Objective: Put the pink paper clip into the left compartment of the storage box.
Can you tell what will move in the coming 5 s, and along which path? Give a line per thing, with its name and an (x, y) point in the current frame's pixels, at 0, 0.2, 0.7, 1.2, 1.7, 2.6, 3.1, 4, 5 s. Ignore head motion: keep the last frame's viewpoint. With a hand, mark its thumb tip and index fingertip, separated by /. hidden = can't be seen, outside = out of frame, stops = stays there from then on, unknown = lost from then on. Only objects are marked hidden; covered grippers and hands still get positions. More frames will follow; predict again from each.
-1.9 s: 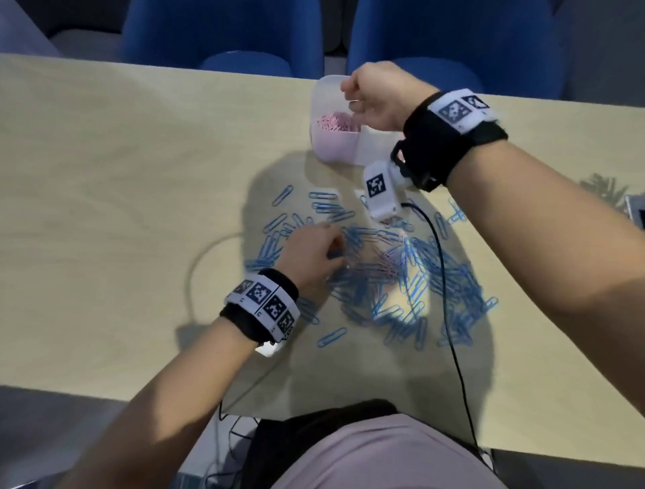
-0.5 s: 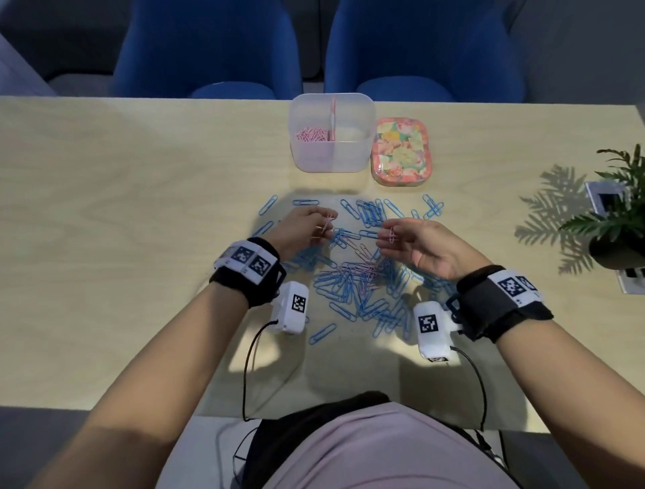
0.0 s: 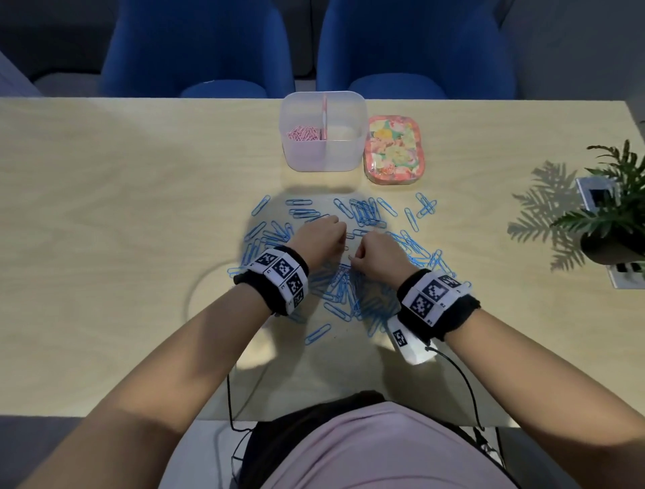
small bunch of pink paper clips: hidden hidden hidden (409, 235) hidden hidden (437, 246) hidden hidden
left hand: (344, 238)/(341, 232) (339, 241)/(334, 236) (345, 233)/(344, 240) (331, 244)/(331, 249) (350, 251)/(350, 250) (354, 259)/(353, 253) (334, 242)/(344, 243) (336, 285)/(329, 276) (321, 248)/(322, 257)
right hand: (351, 258)/(360, 262) (364, 250)/(367, 259) (382, 214)/(396, 229) (397, 226)/(397, 229) (385, 253)/(380, 251) (378, 269)/(377, 263) (429, 236)/(432, 239) (385, 277)/(389, 270) (346, 255)/(357, 264)

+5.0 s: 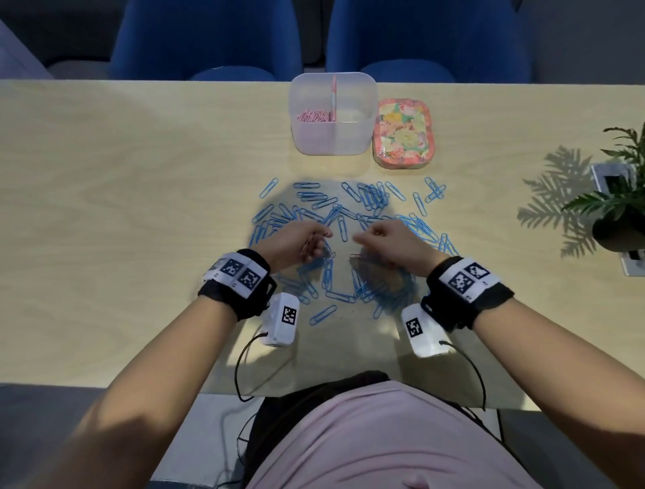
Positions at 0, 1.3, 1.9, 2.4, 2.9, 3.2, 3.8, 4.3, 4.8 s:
left hand: (328, 230)/(329, 239) (316, 106)/(315, 115) (319, 252)/(310, 247) (288, 251)/(286, 250) (314, 247)/(311, 250) (330, 254)/(337, 261) (352, 276)/(350, 270) (326, 253)/(321, 259) (305, 235)/(302, 236)
right hand: (353, 237)/(364, 246) (343, 75)/(345, 69) (373, 265)/(370, 263) (369, 269)/(365, 272) (374, 241)/(378, 256) (359, 269)/(367, 276) (393, 265)/(382, 270) (387, 273)/(382, 268) (344, 276)/(351, 281)

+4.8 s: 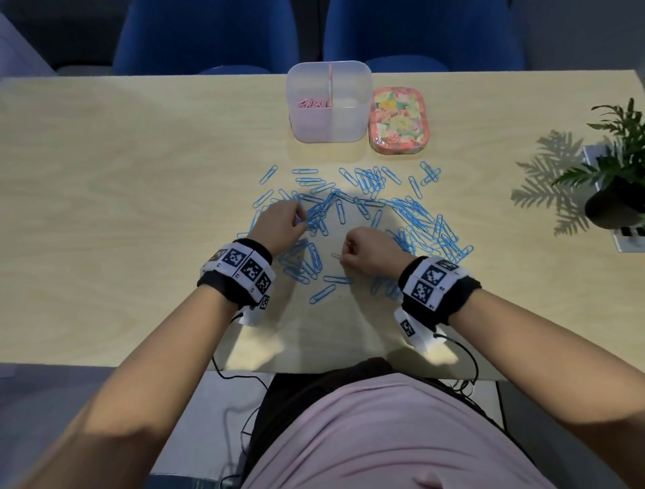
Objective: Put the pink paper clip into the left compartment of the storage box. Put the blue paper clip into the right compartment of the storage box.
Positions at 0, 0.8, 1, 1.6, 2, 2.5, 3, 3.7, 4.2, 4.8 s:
bunch of blue paper clips: hidden hidden hidden hidden hidden hidden hidden (340, 198) (353, 63) (342, 98)
left hand: (304, 218)/(301, 219) (285, 111)/(293, 105) (284, 187)/(289, 184) (314, 247)/(315, 232) (278, 257)/(273, 239) (274, 198)/(266, 179) (315, 185)/(318, 172) (328, 200)/(327, 194) (321, 174)/(322, 168) (356, 87)/(353, 85)
right hand: (342, 257)/(349, 261) (344, 74)/(334, 70) (312, 66)/(310, 58) (425, 247)/(434, 242) (389, 250)/(380, 244) (410, 208)/(403, 206) (375, 177)/(372, 172) (348, 201)/(343, 195) (353, 81)/(362, 72) (394, 73)/(376, 77)

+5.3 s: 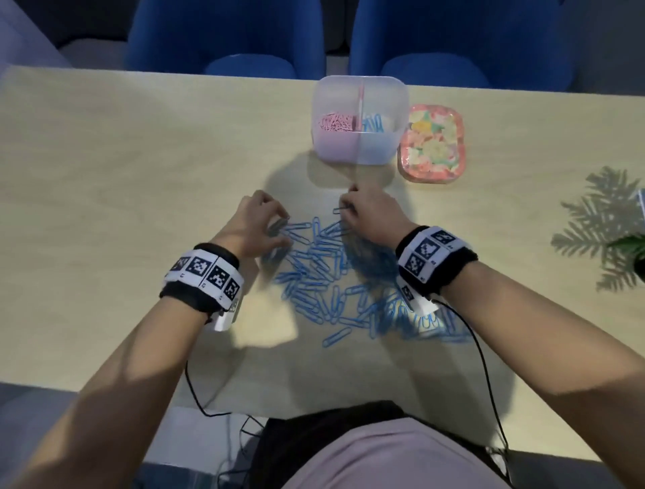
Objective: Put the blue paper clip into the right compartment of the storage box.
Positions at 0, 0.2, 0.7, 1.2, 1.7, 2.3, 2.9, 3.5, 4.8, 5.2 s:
bunch of blue paper clips: hidden hidden (316, 254) (371, 151) hidden hidden hidden hidden hidden hidden
left hand: (292, 242)/(283, 221) (302, 250)/(304, 237) (305, 262)/(308, 248) (315, 251)/(317, 246) (373, 118)/(377, 119) (379, 173)/(379, 172) (379, 283)/(382, 243) (361, 256)/(366, 253) (394, 156)/(400, 154) (386, 269)/(390, 248)
right hand: (345, 210)/(348, 214) (329, 236)/(319, 226) (324, 258)/(320, 240) (383, 162)/(381, 162) (417, 89)/(413, 92) (487, 311)/(490, 311) (424, 272)/(445, 271) (409, 262)/(407, 252) (473, 289)/(466, 284) (420, 315)/(407, 296)

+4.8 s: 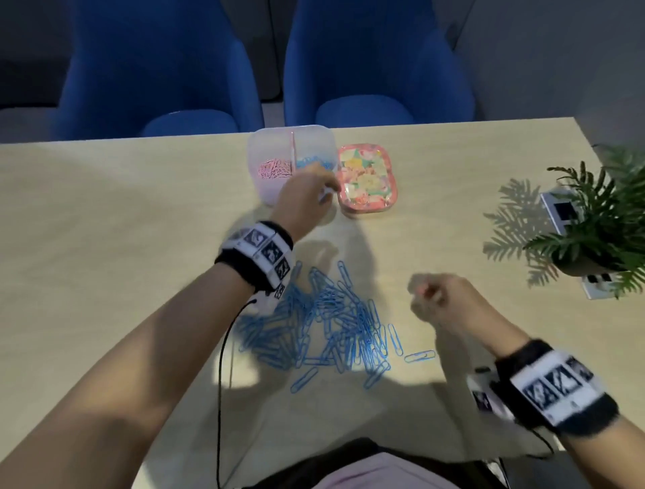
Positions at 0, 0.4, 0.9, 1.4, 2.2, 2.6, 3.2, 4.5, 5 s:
bunch of blue paper clips: hidden hidden (339, 309) (346, 277) hidden hidden hidden hidden hidden
bunch of blue paper clips: hidden hidden hidden (321, 295) (311, 202) hidden hidden hidden hidden
bunch of blue paper clips: hidden hidden hidden hidden hidden hidden hidden (345, 300) (324, 146)
left hand: (330, 195)/(336, 192) (343, 301)/(343, 279) (330, 320)/(328, 294) (310, 296)/(312, 291) (299, 205)/(300, 202) (316, 157)/(317, 156) (354, 257)/(348, 241) (314, 302)/(317, 293) (309, 284)/(310, 277)
right hand: (424, 306)/(417, 302) (381, 340)/(366, 324) (334, 332)/(347, 301) (352, 288)/(352, 282) (324, 143)/(321, 143) (369, 204)/(356, 193) (360, 305)/(355, 298) (352, 302)/(352, 297) (324, 157)/(338, 157)

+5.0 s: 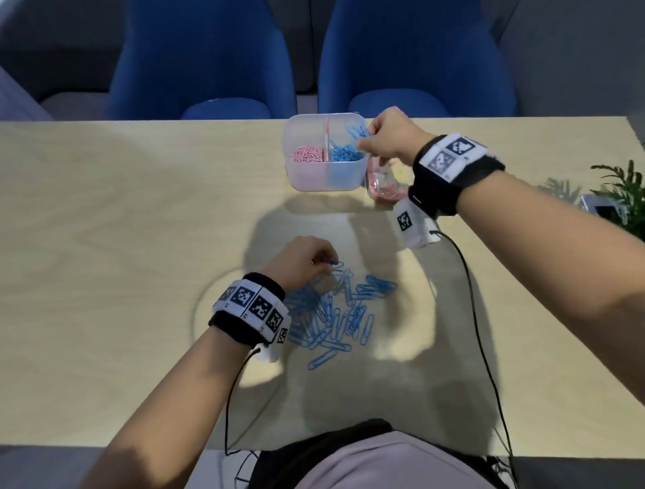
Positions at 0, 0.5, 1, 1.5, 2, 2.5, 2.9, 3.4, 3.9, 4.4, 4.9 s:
bunch of blue paper clips: hidden hidden hidden hidden (351, 291) (367, 174) hidden hidden hidden hidden hidden
bunch of blue paper clips: hidden hidden hidden hidden hidden (340, 287) (337, 221) hidden hidden hidden hidden
left hand: (333, 267)/(334, 260) (338, 143)/(341, 138) (336, 236)/(331, 233) (343, 291)/(332, 270) (333, 290)/(337, 282) (321, 279)/(333, 274) (330, 223)/(335, 218) (354, 147)/(355, 122) (272, 327)/(272, 292) (316, 356)/(279, 291) (290, 337)/(274, 297)
right hand: (357, 144)/(371, 144) (394, 165)/(394, 181) (402, 280)/(399, 274) (365, 336)/(371, 285) (360, 289)/(358, 284) (366, 184)/(382, 181) (350, 137)/(359, 135) (425, 209)/(415, 217) (351, 302)/(344, 293) (320, 351)/(331, 283) (290, 313)/(289, 273)

